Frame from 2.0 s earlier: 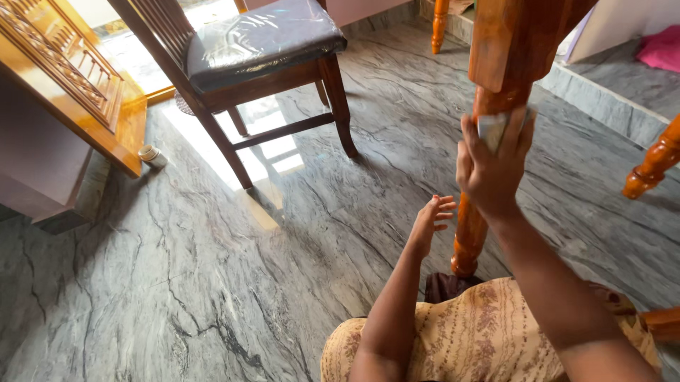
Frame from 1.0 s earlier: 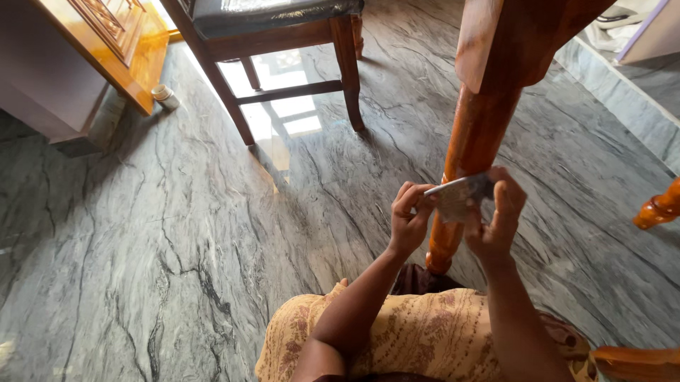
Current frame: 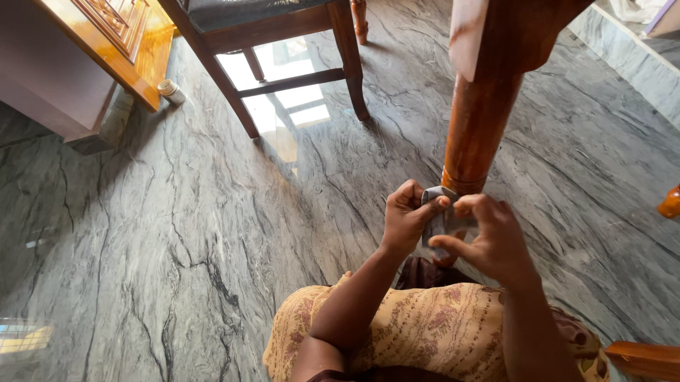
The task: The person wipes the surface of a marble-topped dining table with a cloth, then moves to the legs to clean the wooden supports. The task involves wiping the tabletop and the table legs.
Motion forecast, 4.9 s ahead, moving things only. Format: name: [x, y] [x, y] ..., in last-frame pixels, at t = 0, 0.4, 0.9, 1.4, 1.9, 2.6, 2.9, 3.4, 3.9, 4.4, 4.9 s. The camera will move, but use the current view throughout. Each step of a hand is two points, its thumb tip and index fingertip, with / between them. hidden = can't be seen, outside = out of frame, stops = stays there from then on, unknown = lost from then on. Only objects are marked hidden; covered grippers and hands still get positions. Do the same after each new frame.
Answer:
small grey-white cleaning cloth: [438, 212] [444, 218] [470, 196] [450, 179] [462, 107] [464, 202] [448, 214] [450, 201] [459, 138] [447, 222] [446, 251]
left hand: [442, 200]/[425, 206] [444, 209]/[429, 203] [422, 172]/[419, 168] [472, 176]/[418, 135] [503, 103]/[426, 54] [476, 205]/[462, 170] [464, 217]/[457, 189] [423, 201]/[430, 151] [500, 141]/[428, 107] [465, 227]/[450, 193] [463, 263]/[454, 240]
right hand: [439, 239]/[460, 214] [470, 224]/[468, 216] [516, 183]/[515, 179] [466, 191]/[494, 153] [432, 200]/[481, 151] [506, 172]/[485, 164] [497, 181]/[500, 158] [459, 193]/[460, 174] [481, 182]/[455, 185] [494, 185]/[482, 172] [494, 184]/[471, 185]

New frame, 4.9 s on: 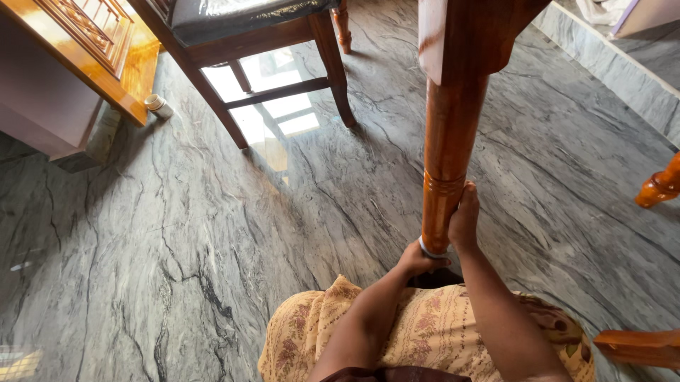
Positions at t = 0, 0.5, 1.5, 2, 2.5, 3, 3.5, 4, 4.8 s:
small grey-white cleaning cloth: [431, 253] [416, 227] [432, 194] [436, 230] [450, 230] [399, 131] [380, 139] [347, 52] outside
left hand: [448, 263]/[439, 241] [450, 239]/[423, 208] [418, 194]/[418, 180] [437, 223]/[417, 186] [424, 222]/[420, 197] [404, 208]/[415, 193] [405, 204]/[416, 194] [406, 205]/[417, 195] [411, 210]/[418, 196]
right hand: [473, 185]/[452, 187] [463, 183]/[464, 181] [416, 208]/[458, 187] [414, 243]/[439, 222] [420, 240]/[428, 228] [393, 145]/[414, 113] [405, 122]/[412, 94] [377, 45]/[379, 9] [401, 37]/outside

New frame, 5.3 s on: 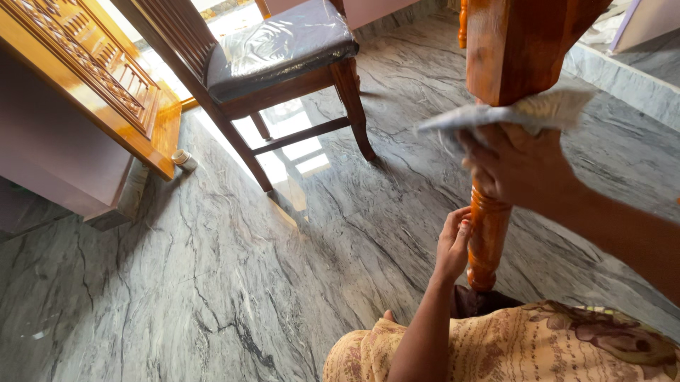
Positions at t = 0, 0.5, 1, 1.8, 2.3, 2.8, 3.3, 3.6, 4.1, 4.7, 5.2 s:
small grey-white cleaning cloth: [508, 115] [492, 192] [492, 175] [485, 214] [492, 201] [492, 213] [503, 235] [506, 233] [496, 229] [483, 230] [485, 264]
left hand: [467, 219]/[472, 208] [463, 219]/[469, 208] [453, 218]/[468, 211] [455, 232]/[452, 228] [490, 225]/[473, 210] [509, 215]/[466, 184] [476, 228]/[471, 225] [479, 224]/[472, 223] [472, 226]/[464, 214] [463, 232]/[462, 221] [467, 253]/[468, 255]
right hand: [465, 163]/[461, 131] [465, 212]/[465, 194] [468, 184]/[476, 157] [466, 237]/[465, 227] [494, 231]/[493, 230] [506, 213]/[503, 199] [522, 228]/[518, 210] [518, 225]/[512, 218] [515, 211]/[513, 197] [466, 244]/[480, 209] [474, 286]/[470, 265]

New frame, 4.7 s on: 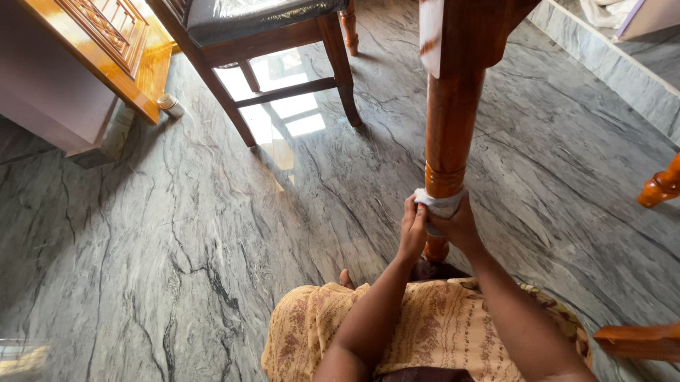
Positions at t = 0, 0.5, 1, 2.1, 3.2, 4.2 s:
small grey-white cleaning cloth: [441, 205] [443, 237] [438, 230] [443, 155] [457, 240] [444, 240]
left hand: [421, 205]/[424, 194] [427, 225]/[429, 228] [438, 290]/[427, 285] [418, 191]/[418, 196] [412, 171]/[434, 175] [421, 190]/[432, 180]
right hand: [421, 216]/[442, 184] [428, 256]/[430, 237] [425, 236]/[450, 215] [414, 152]/[486, 112] [455, 235]/[434, 206] [428, 238]/[458, 214]

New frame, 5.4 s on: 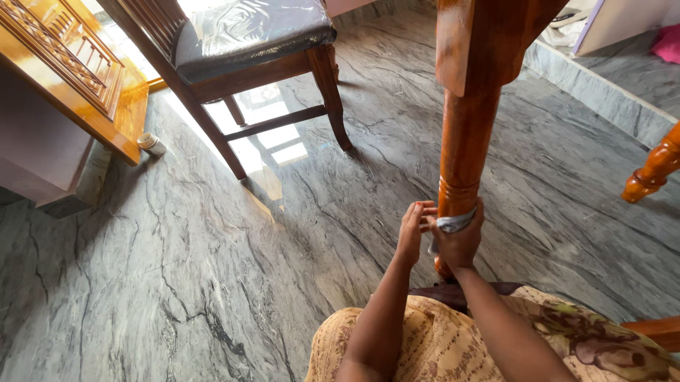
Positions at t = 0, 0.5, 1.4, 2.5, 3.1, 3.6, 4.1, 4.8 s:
small grey-white cleaning cloth: [452, 224] [452, 246] [459, 231] [460, 235] [464, 208] [471, 107] [461, 182] [457, 218]
left hand: [418, 204]/[432, 204] [428, 211]/[441, 210] [432, 224]/[437, 220] [427, 216]/[441, 209] [450, 228]/[440, 200] [460, 235]/[439, 196] [460, 239]/[441, 210] [439, 218]/[437, 216]
right hand: [430, 221]/[480, 199] [432, 246]/[460, 227] [438, 232]/[470, 207] [437, 232]/[472, 211] [443, 211]/[476, 177] [440, 112]/[507, 73] [437, 186]/[477, 161] [451, 224]/[467, 195]

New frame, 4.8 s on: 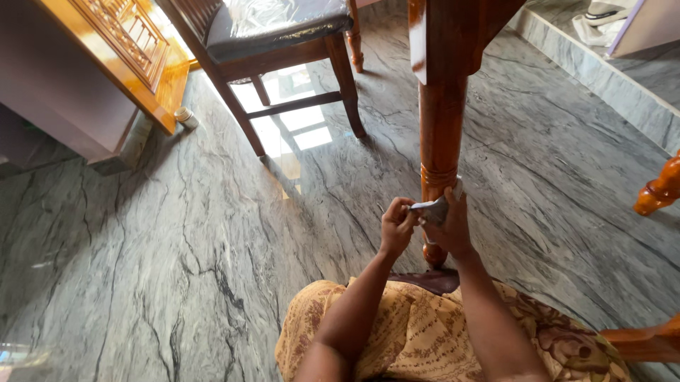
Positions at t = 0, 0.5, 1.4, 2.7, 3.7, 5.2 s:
small grey-white cleaning cloth: [433, 209] [440, 192] [470, 174] [466, 141] [448, 226] [435, 236]
left hand: [417, 208]/[416, 205] [425, 182]/[422, 174] [414, 167]/[440, 154] [477, 129]/[409, 94] [467, 227]/[439, 195] [459, 233]/[437, 210]
right hand: [427, 214]/[444, 187] [464, 192]/[471, 189] [420, 215]/[453, 182] [426, 224]/[460, 178] [478, 205]/[479, 181] [437, 204]/[463, 176]

